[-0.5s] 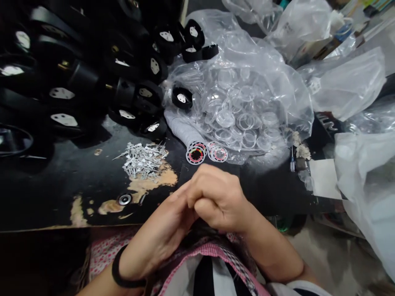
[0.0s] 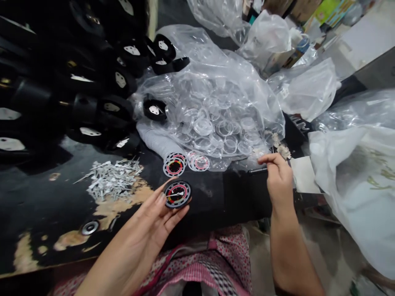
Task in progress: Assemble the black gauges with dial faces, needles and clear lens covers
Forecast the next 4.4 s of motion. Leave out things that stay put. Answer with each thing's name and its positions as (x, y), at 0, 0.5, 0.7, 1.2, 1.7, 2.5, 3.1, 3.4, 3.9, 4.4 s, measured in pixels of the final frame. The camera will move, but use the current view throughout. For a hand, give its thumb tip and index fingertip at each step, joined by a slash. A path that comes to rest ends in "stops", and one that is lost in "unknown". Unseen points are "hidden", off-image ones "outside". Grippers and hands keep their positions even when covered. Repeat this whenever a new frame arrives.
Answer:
black gauge with dial face: (177, 195) (171, 193) (168, 194) (174, 197) (164, 195) (157, 193) (165, 193) (175, 194) (185, 205) (172, 193)
white gauge needle: (177, 194) (171, 193) (172, 195) (174, 198) (164, 195) (156, 192) (164, 193) (174, 193) (173, 192) (171, 192)
clear round lens cover: hidden hidden hidden (224, 141) (222, 141) (223, 151) (213, 175) (173, 194) (185, 209) (172, 193)
left hand: (168, 189)/(178, 180) (169, 190)/(172, 179) (169, 191)/(172, 183) (167, 194)/(171, 184) (164, 189)/(170, 184) (145, 184)/(163, 183) (156, 186)/(167, 177) (160, 189)/(178, 182) (193, 209)/(194, 182) (173, 192)/(181, 174)
right hand: (269, 164)/(261, 163) (176, 192)/(179, 195) (176, 192)/(177, 195) (214, 143)/(214, 140) (220, 145)/(220, 138) (223, 151)/(218, 142) (215, 169)/(205, 164) (188, 186)/(171, 177) (190, 175)/(190, 195) (174, 179)/(181, 181)

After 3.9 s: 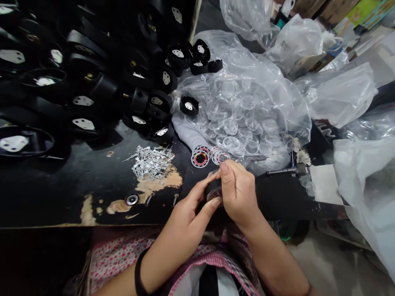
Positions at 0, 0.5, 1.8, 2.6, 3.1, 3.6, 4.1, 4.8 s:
black gauge with dial face: (214, 191) (204, 178) (161, 230) hidden hidden hidden hidden hidden
black gauge housing: (162, 132) (162, 132) (162, 132) (164, 132) (180, 184) (158, 188) (166, 185) (185, 185)
clear round lens cover: (214, 194) (204, 178) hidden hidden hidden hidden hidden hidden
red and grey dial face: hidden hidden hidden hidden (201, 155) (216, 156) (186, 185) (184, 188)
left hand: (220, 196)/(220, 173) (204, 178)/(209, 164) (140, 197)/(164, 215) (171, 137)/(164, 120) (175, 184)/(172, 161) (148, 181)/(161, 169) (137, 175)/(164, 171) (175, 187)/(180, 171)
right hand: (221, 164)/(218, 183) (210, 166)/(211, 170) (146, 238)/(173, 239) (170, 196)/(176, 207) (190, 193)/(181, 175) (212, 172)/(213, 155) (193, 174)/(181, 166) (188, 179)/(188, 179)

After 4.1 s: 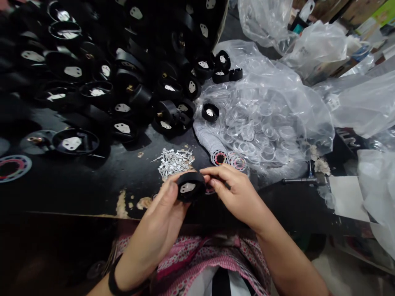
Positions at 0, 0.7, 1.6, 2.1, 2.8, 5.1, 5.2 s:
black gauge housing: (190, 187) (205, 188) (201, 199) (148, 196) (140, 197) (204, 189) (222, 193)
red and grey dial face: (209, 188) (208, 191) (201, 203) (146, 196) (137, 198) (207, 189) (224, 193)
white gauge needle: hidden hidden hidden hidden (190, 177) (204, 189) (221, 193)
left hand: (170, 176)/(190, 174) (199, 189)/(202, 174) (202, 202)/(202, 190) (149, 193)/(153, 186) (139, 194)/(144, 189) (205, 187)/(205, 182) (215, 185)/(221, 187)
right hand: (214, 178)/(203, 170) (211, 183)/(210, 182) (206, 193)/(205, 188) (181, 183)/(183, 185) (190, 179)/(192, 181) (306, 175)/(301, 179) (317, 172)/(313, 169)

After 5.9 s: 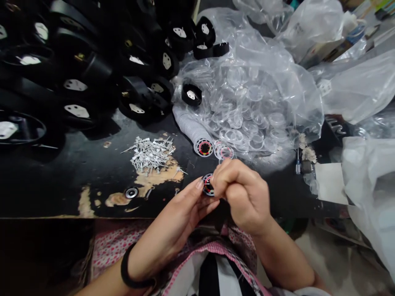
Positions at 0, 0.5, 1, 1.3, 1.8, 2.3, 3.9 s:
black gauge housing: (209, 185) (213, 186) (205, 179) (205, 180) (205, 183) (206, 177) hidden
small metal driver tool: (213, 184) (221, 186) (304, 153) (300, 161) stops
clear round lens cover: (229, 164) (229, 164) (229, 164) (229, 164) (229, 164) (210, 176) hidden
red and grey dial face: (209, 185) (213, 186) (205, 179) (206, 181) (206, 185) (206, 177) hidden
white gauge needle: (208, 184) (213, 186) (205, 180) (206, 182) (206, 184) (206, 176) hidden
left hand: (208, 180)/(217, 181) (209, 181)/(217, 182) (199, 175)/(207, 171) (202, 178)/(205, 168) (199, 183)/(200, 171) (193, 171)/(205, 172) outside
right hand: (229, 186)/(222, 207) (251, 184)/(249, 201) (287, 167)/(278, 164) (212, 183)/(210, 183) (217, 175)/(217, 172) (221, 173)/(214, 162) (165, 195)/(166, 207)

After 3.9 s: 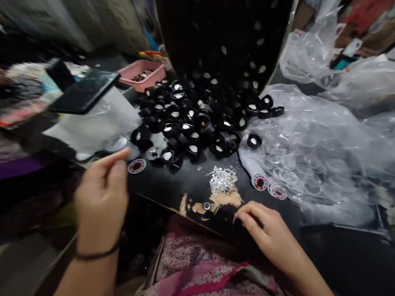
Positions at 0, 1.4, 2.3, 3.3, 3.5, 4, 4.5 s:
black gauge housing: (168, 155) (226, 203) (243, 201) (200, 194) (212, 189) (217, 191) (235, 196)
red and grey dial face: hidden (262, 181) (245, 201) (201, 194) (212, 189) (217, 191) (236, 197)
white gauge needle: hidden hidden hidden hidden hidden (231, 197) (239, 200)
left hand: (139, 176)/(137, 160) (221, 193)/(229, 193) (237, 200)/(239, 189) (204, 193)/(205, 187) (213, 188)/(216, 181) (218, 190)/(223, 182) (238, 198)/(236, 187)
right hand: (237, 213)/(235, 224) (268, 177)/(266, 179) (247, 194)/(254, 199) (225, 192)/(227, 194) (227, 190)/(227, 191) (231, 199)/(232, 197) (243, 201)/(243, 207)

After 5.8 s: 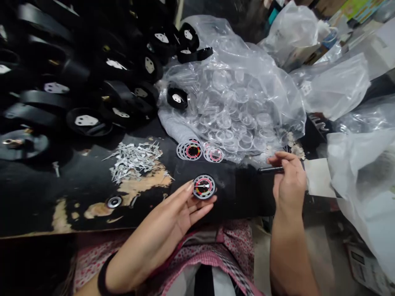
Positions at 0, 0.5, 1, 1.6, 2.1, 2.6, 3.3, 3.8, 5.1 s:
black gauge housing: (204, 187) (202, 187) (201, 185) (200, 183) (193, 184) (194, 182) (195, 190) (159, 193) (130, 237)
small metal driver tool: (286, 152) (206, 187) (254, 167) (292, 150) (288, 158) stops
red and grey dial face: (204, 187) (202, 187) (201, 185) (200, 183) (193, 184) (194, 182) (195, 194) (159, 195) hidden
white gauge needle: (203, 187) hidden hidden (199, 183) (196, 182) (194, 182) hidden hidden hidden
clear round lens cover: hidden hidden hidden hidden hidden (233, 140) (196, 193) (159, 194) hidden
left hand: (194, 182)/(205, 184) (202, 184)/(209, 185) unknown
right hand: (285, 159)/(281, 155) (212, 184)/(206, 201) (205, 188)/(203, 203) (269, 166)/(262, 163) (199, 183)/(198, 189) (233, 138)/(227, 133) (200, 158)/(201, 180) (154, 162)/(165, 179) (120, 253)/(151, 240)

